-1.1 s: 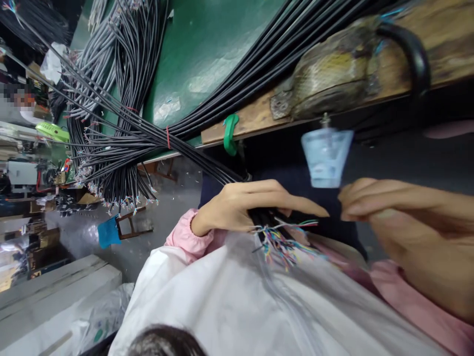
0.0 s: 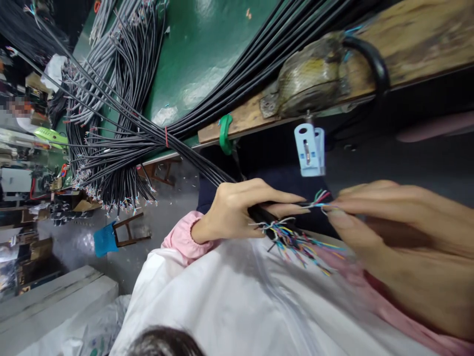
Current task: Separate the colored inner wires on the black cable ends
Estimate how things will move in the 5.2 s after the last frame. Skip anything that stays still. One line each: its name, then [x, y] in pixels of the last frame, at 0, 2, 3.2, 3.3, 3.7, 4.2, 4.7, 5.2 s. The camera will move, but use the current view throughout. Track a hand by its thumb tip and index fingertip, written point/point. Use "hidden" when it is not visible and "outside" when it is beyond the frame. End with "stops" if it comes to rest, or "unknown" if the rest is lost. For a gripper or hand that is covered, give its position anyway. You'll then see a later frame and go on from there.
left hand: [305, 215]/[303, 206] [290, 225]/[290, 221] [333, 199]/[297, 192] [329, 204]/[301, 194] [294, 218]/[297, 213] [276, 225]/[270, 214] [292, 222]/[291, 204] [305, 211]/[289, 203]
right hand: [314, 203]/[318, 217] [313, 202]/[306, 203] [301, 115]/[288, 156] [362, 110]/[309, 165] [307, 213]/[311, 226] unknown

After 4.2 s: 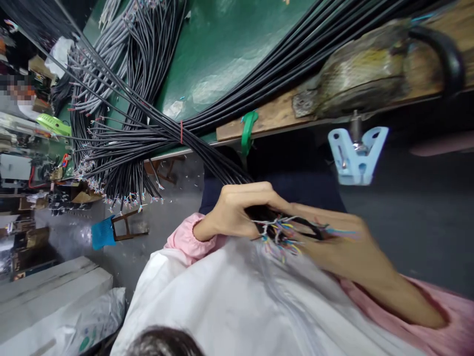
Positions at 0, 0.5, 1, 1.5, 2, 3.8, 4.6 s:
left hand: [304, 235]/[292, 221] [321, 233]/[315, 212] [340, 223]/[315, 211] [340, 225]/[317, 206] [316, 233]/[314, 223] [351, 232]/[322, 211] [350, 241]/[309, 217]

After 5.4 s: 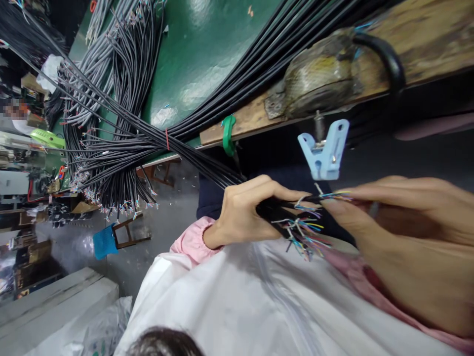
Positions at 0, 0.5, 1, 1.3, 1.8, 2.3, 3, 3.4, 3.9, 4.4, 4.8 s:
left hand: [336, 226]/[305, 201] [333, 222]/[303, 198] [327, 218]/[299, 198] [325, 214]/[296, 197] [326, 223]/[296, 201] [326, 220]/[293, 204] [306, 208]/[294, 201] [293, 199]/[287, 199] [315, 205]/[284, 202] [313, 202]/[288, 196] [286, 221]/[307, 194]
right hand: [312, 195]/[327, 200] [325, 190]/[317, 195] [317, 191]/[312, 196] [316, 191]/[312, 197] [310, 175]/[314, 183] [300, 185]/[300, 193] [309, 192]/[305, 193] [313, 188]/[305, 190] [299, 184]/[297, 191] [291, 185]/[291, 185] [296, 203]/[291, 210]

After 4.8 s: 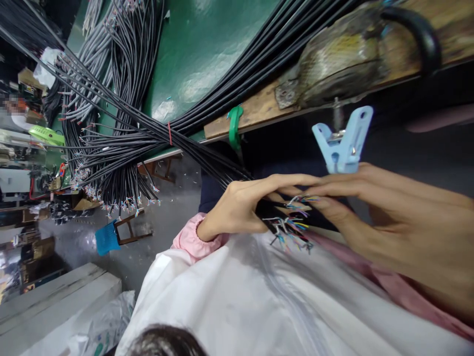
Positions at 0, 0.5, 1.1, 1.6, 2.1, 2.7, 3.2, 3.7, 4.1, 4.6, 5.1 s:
bunch of black cables with colored wire ends: [212, 162] [213, 162] [213, 161] [214, 162] [215, 161] [219, 156] [215, 160] [214, 160] [213, 164] [213, 161] [215, 159]
left hand: [296, 217]/[320, 189] [312, 228]/[308, 226] [307, 226]/[314, 213] [333, 239]/[315, 207] [350, 212]/[301, 199] [380, 213]/[318, 190] [340, 218]/[310, 199] [312, 220]/[316, 193] [321, 221]/[295, 203] [314, 218]/[306, 209] [348, 222]/[316, 201]
right hand: [309, 198]/[303, 206] [317, 192]/[316, 204] [344, 196]/[327, 216] [354, 170]/[344, 182] [356, 113]/[305, 145] [373, 107]/[299, 160] [377, 186]/[350, 207] [361, 187]/[358, 193] [304, 197]/[323, 209] [316, 200]/[324, 209] unknown

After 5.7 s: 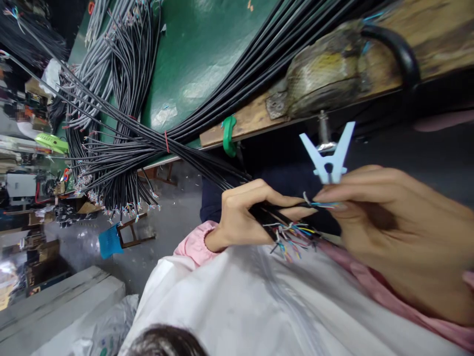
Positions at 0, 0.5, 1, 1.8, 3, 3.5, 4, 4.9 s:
left hand: [331, 223]/[298, 210] [283, 199]/[287, 192] [288, 207]/[289, 197] [305, 204]/[292, 198] [355, 206]/[304, 195] [317, 220]/[303, 203] [302, 225]/[288, 204] [291, 210]/[279, 196]
right hand: [315, 190]/[311, 209] [292, 195]/[285, 198] [291, 188]/[288, 195] [295, 196]/[288, 194] [356, 115]/[294, 161] [348, 168]/[327, 188] [290, 209]/[284, 212] [285, 194]/[285, 206]

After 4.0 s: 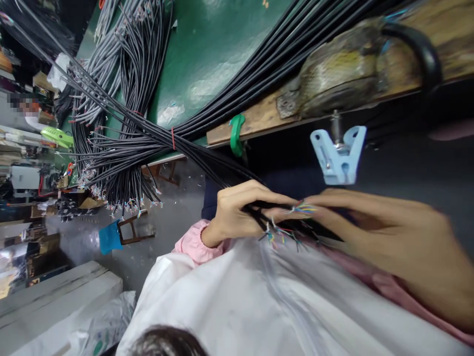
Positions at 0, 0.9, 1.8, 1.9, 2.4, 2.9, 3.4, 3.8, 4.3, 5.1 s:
left hand: [309, 226]/[294, 205] [298, 210]/[285, 196] [292, 210]/[293, 182] [292, 211]/[293, 182] [290, 211]/[295, 187] [290, 216]/[300, 192] [294, 222]/[307, 228] [295, 230]/[304, 224] [291, 207]/[301, 214] [310, 207]/[307, 212]
right hand: [297, 209]/[290, 213] [293, 193]/[292, 205] [301, 195]/[296, 203] [303, 196]/[297, 205] [299, 203]/[290, 206] [297, 204]/[293, 207] [331, 191]/[322, 204] [307, 205]/[297, 217] [335, 189]/[336, 203] [337, 214]/[324, 209]

